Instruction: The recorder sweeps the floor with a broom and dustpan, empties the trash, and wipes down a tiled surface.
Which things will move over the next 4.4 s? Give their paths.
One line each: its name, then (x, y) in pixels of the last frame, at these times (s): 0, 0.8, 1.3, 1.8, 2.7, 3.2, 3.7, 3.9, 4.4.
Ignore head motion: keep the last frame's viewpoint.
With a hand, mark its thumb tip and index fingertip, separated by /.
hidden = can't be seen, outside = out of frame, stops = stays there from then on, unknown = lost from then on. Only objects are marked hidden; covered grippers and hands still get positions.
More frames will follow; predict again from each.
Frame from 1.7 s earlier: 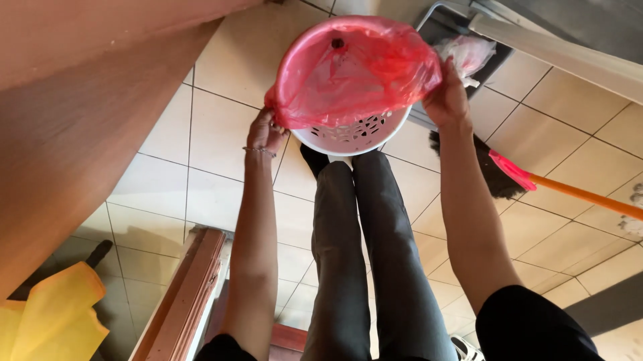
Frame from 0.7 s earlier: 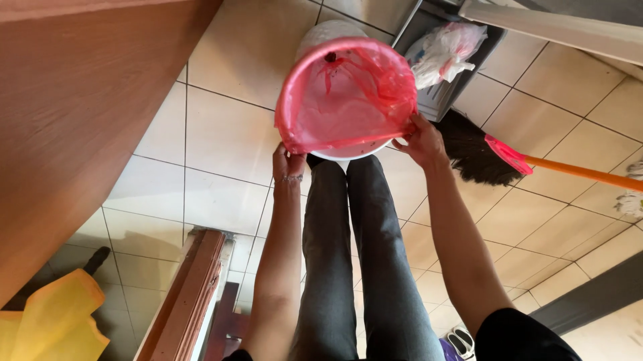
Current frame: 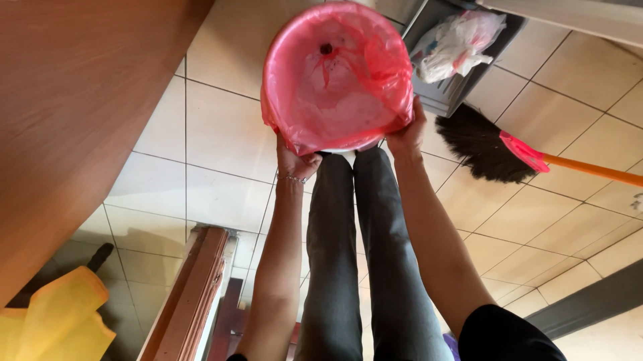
white plastic waste basket: (338, 78) (323, 72) (333, 61) (348, 41) (366, 26) stops
red plastic bin liner: (338, 78) (323, 74) (327, 67) (348, 43) (366, 26) stops
grey long-handled dustpan with trash: (457, 52) (457, 52) (457, 52) (457, 52) (457, 52) (457, 52) outside outside outside
black broom with orange handle: (545, 158) (545, 158) (545, 158) (545, 158) (545, 158) (545, 158) (630, 182) (612, 256) outside
left hand: (283, 124)/(299, 128) (288, 139)/(294, 141) (301, 137)/(304, 135) (301, 101)/(316, 88) (295, 119)/(285, 109) unknown
right hand: (418, 97)/(401, 87) (405, 84)/(377, 76) (410, 79)/(387, 77) (413, 84)/(397, 73) (470, 205)/(461, 199) outside outside outside outside

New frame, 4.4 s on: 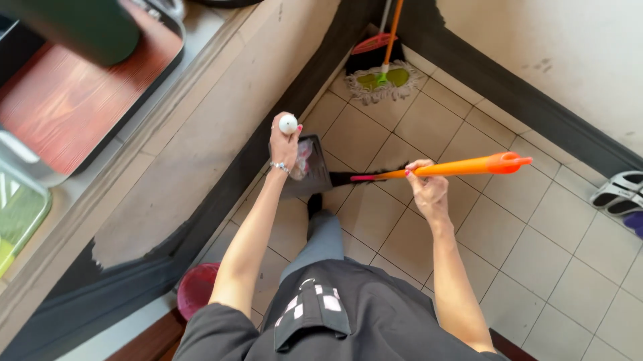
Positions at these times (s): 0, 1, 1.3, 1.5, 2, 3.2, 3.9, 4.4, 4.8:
grey long-handled dustpan with trash: (304, 166) (384, 43) (400, 14) (394, 17) (389, 4) outside outside outside outside
black broom with orange handle: (402, 173) (442, 86) (437, 62) (435, 51) (424, 6) outside stops
left hand: (299, 126)/(290, 116) outside outside outside outside outside outside outside outside
right hand: (408, 170)/(409, 168) (481, 18)/(481, 13) outside outside outside outside outside outside outside

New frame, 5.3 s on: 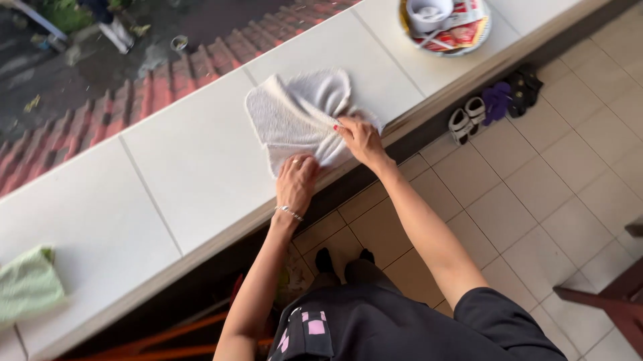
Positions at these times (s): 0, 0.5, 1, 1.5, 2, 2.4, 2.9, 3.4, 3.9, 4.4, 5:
white cleaning cloth: (309, 118) (428, 205) (591, 204) outside outside outside outside outside outside outside outside
left hand: (321, 168)/(315, 160) (468, 172)/(463, 159) (615, 173)/(599, 176) outside outside outside outside outside outside outside outside
right hand: (338, 126)/(338, 116) (461, 206)/(468, 171) outside outside outside outside outside outside outside outside outside

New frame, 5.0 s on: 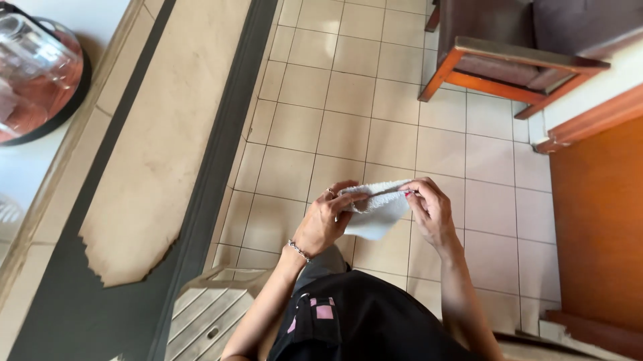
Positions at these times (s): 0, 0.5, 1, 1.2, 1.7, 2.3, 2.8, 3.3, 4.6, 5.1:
white cleaning cloth: (376, 206) (366, 25) outside outside outside outside outside outside outside outside
left hand: (350, 212)/(365, 194) (351, 19)/(347, 9) outside outside outside outside outside outside outside outside
right hand: (409, 193)/(404, 190) (397, 22)/(393, 20) outside outside outside outside outside outside outside outside

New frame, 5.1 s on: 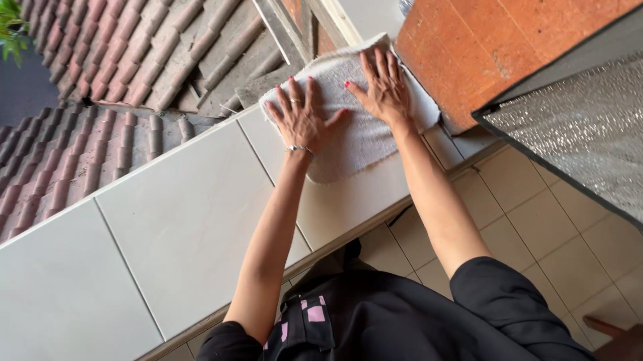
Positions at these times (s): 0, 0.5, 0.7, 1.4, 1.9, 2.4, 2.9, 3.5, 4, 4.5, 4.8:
white cleaning cloth: (347, 110) (363, 163) (359, 136) (391, 173) (451, 153) hidden hidden (452, 139) (466, 140) (374, 199) (374, 168)
left hand: (346, 113)/(308, 79) (361, 173)/(328, 132) (355, 148)/(321, 110) (384, 184)/(360, 153) (454, 194)/(471, 164) (499, 157)/(504, 144) (488, 158)/(495, 145) (485, 158)/(489, 136) (475, 165)/(481, 138) (383, 231)/(353, 203) (376, 173)/(331, 152)
right hand: (349, 85)/(366, 52) (370, 138)/(393, 105) (363, 114)/(384, 81) (409, 150)/(415, 125) (478, 155)/(478, 160) (503, 134)/(511, 130) (560, 161)/(570, 151) (523, 119)/(530, 103) (519, 128)/(520, 112) (405, 196)/(419, 169) (375, 144)/(393, 111)

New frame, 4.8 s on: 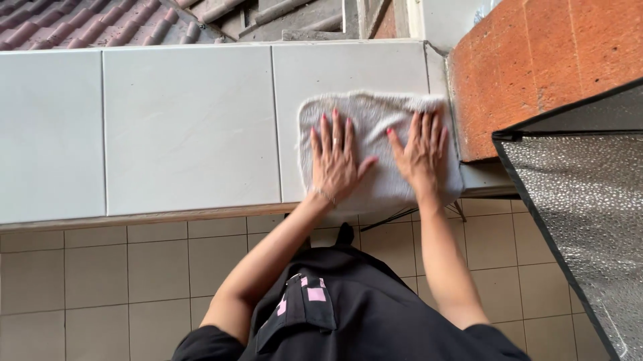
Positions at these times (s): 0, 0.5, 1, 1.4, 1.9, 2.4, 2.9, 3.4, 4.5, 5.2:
white cleaning cloth: (377, 152) (338, 97) (321, 157) (302, 152) (327, 165) (298, 181) (240, 163) (249, 172) (294, 149) (189, 122)
left hand: (376, 156)/(344, 117) (327, 81)/(297, 47) (312, 172)/(286, 133) (292, 165)/(265, 130) (310, 172)/(295, 142) (283, 196)/(268, 167) (217, 174)/(205, 145) (229, 187)/(223, 154) (273, 144)/(261, 105) (158, 118)/(138, 88)
right hand: (389, 130)/(420, 110) (344, 66)/(368, 37) (334, 156)/(360, 128) (312, 141)/(336, 112) (335, 150)/(359, 122) (309, 185)/(323, 154) (241, 145)/(261, 113) (260, 175)/(285, 147) (310, 124)/(343, 105) (192, 105)/(206, 71)

